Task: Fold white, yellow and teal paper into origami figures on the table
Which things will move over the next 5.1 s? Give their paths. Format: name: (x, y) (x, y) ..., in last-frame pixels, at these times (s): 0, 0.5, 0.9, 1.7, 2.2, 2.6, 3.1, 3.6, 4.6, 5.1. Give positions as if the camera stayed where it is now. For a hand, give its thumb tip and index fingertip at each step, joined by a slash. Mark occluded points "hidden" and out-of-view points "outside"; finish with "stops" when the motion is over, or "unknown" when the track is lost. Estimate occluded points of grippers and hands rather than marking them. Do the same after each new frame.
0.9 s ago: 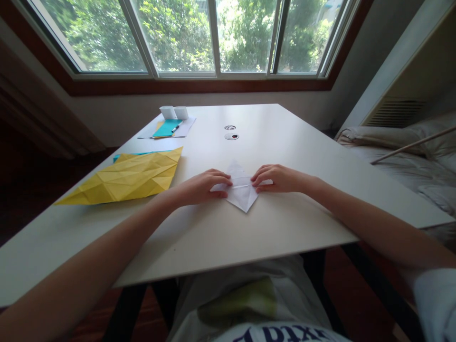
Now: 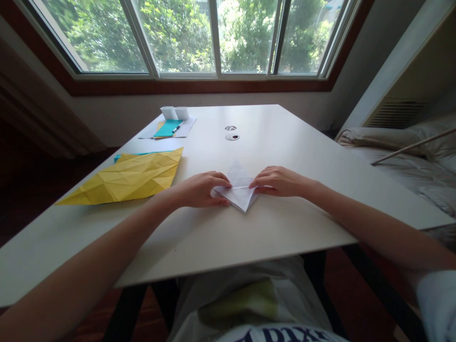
left hand: (229, 204)/(234, 190) (230, 196)/(231, 190) (221, 184)/(231, 180) (226, 179)/(230, 179) (229, 180)/(227, 186) (228, 179)/(227, 183) (225, 177)/(222, 180) (225, 177)/(223, 180) (226, 177)/(224, 179) (229, 179)/(228, 181)
right hand: (257, 191)/(249, 190) (255, 179)/(253, 181) (256, 183)/(247, 176) (255, 176)/(247, 175) (249, 176)/(246, 174) (253, 165)/(249, 165) (259, 173)/(256, 174) (254, 178)/(252, 176) (250, 171)/(248, 167) (250, 173)/(240, 172)

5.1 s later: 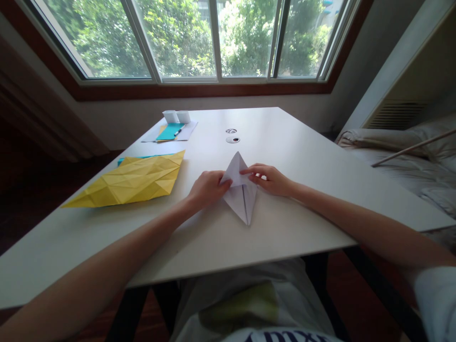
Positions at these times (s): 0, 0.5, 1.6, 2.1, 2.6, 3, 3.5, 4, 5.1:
white folded origami paper: (241, 186) (241, 186) (244, 189) (244, 191) (244, 190) (244, 190) (245, 191) (247, 191) (251, 193)
left hand: (230, 181)/(230, 184) (231, 181)/(230, 185) (233, 188)/(236, 188) (237, 190)/(243, 185) (238, 192)/(241, 191) (245, 210)/(242, 191) (245, 219)/(244, 188) (244, 205)/(249, 195) (242, 207)/(254, 205)
right hand: (251, 176)/(241, 175) (250, 184)/(240, 174) (251, 186)/(245, 175) (251, 186)/(245, 178) (248, 194)/(245, 188) (247, 202)/(245, 192) (247, 221)/(239, 187) (252, 191)/(242, 186) (258, 176)/(252, 169)

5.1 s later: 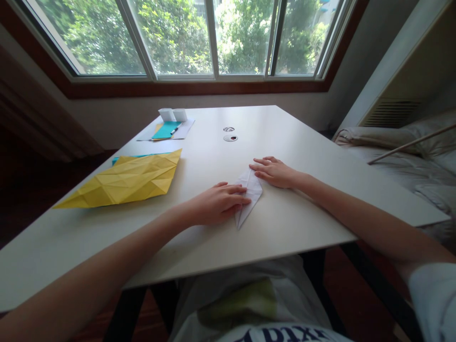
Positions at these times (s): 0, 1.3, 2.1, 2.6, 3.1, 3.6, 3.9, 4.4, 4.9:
white folded origami paper: (248, 191) (234, 185) (233, 181) (240, 181) stops
left hand: (239, 205)/(251, 203) (244, 207)/(225, 182) (228, 200)/(208, 176) (233, 197)/(234, 185) (235, 198)/(237, 189) (238, 193)/(242, 193) (236, 190)/(239, 192) (235, 188)/(241, 186) (233, 191)/(245, 192)
right hand: (255, 174)/(250, 167) (245, 203)/(243, 178) unknown

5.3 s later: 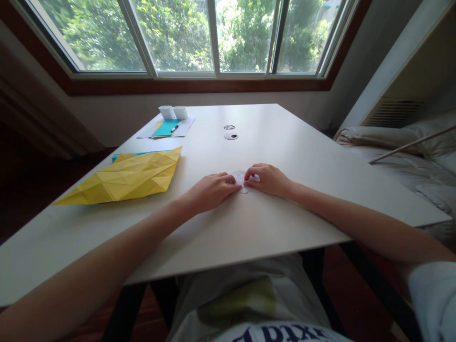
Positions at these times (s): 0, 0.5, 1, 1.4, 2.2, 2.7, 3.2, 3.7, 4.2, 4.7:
white folded origami paper: (240, 181) (239, 181) (237, 185) (238, 188) stops
left hand: (233, 191)/(242, 191) (223, 191)/(231, 196) (228, 180)/(229, 179) (231, 184)/(232, 181) (233, 183)/(236, 180) (232, 183)/(235, 184) (229, 187)/(238, 188) (228, 187)/(238, 188) (220, 188)/(226, 192) (231, 193)/(225, 192)
right hand: (246, 182)/(247, 181) (249, 183)/(246, 182) (248, 188)/(244, 188) (245, 187)/(243, 183) (245, 183)/(241, 177) (245, 183)/(245, 182) (251, 183)/(243, 186) (253, 181)/(245, 185) (259, 180)/(251, 184) (253, 189)/(252, 185)

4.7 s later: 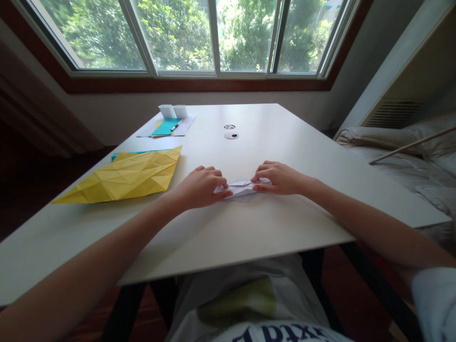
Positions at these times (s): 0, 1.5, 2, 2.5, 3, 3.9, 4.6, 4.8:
white folded origami paper: (241, 190) (241, 188) (241, 186) (242, 180) (239, 179) (241, 184) (241, 181) (241, 180)
left hand: (231, 193)/(226, 191) (231, 193)/(225, 184) (232, 194)/(227, 183) (231, 188)/(224, 189) (227, 180)/(229, 182) (228, 194)/(238, 191) (237, 193)/(240, 192) (236, 187)/(238, 187)
right hand: (253, 188)/(253, 185) (250, 189)/(245, 184) (250, 177)/(247, 173) (251, 176)/(254, 176) (252, 182)/(248, 180) (254, 196)/(247, 193) (252, 187)/(247, 188) (253, 184)/(246, 185)

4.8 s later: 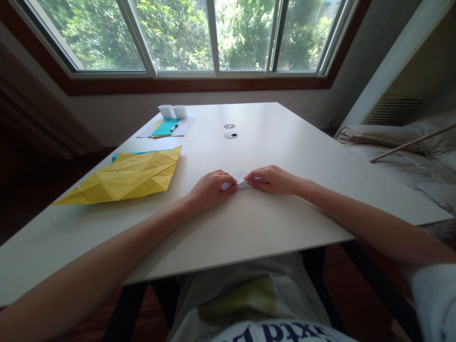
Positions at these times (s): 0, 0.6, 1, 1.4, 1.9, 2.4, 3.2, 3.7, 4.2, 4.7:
white folded origami paper: (241, 180) (240, 180) (241, 181) (238, 181) (235, 181) (237, 183) (240, 187) (241, 187) (240, 190) (241, 191)
left hand: (235, 186)/(238, 187) (231, 190)/(239, 192) (230, 191)/(241, 192) (227, 191)/(237, 195) (219, 195)/(227, 197) (227, 180)/(229, 182) (233, 183)/(234, 182) (233, 183)/(234, 182) (229, 185)/(234, 187) (227, 188)/(239, 186)

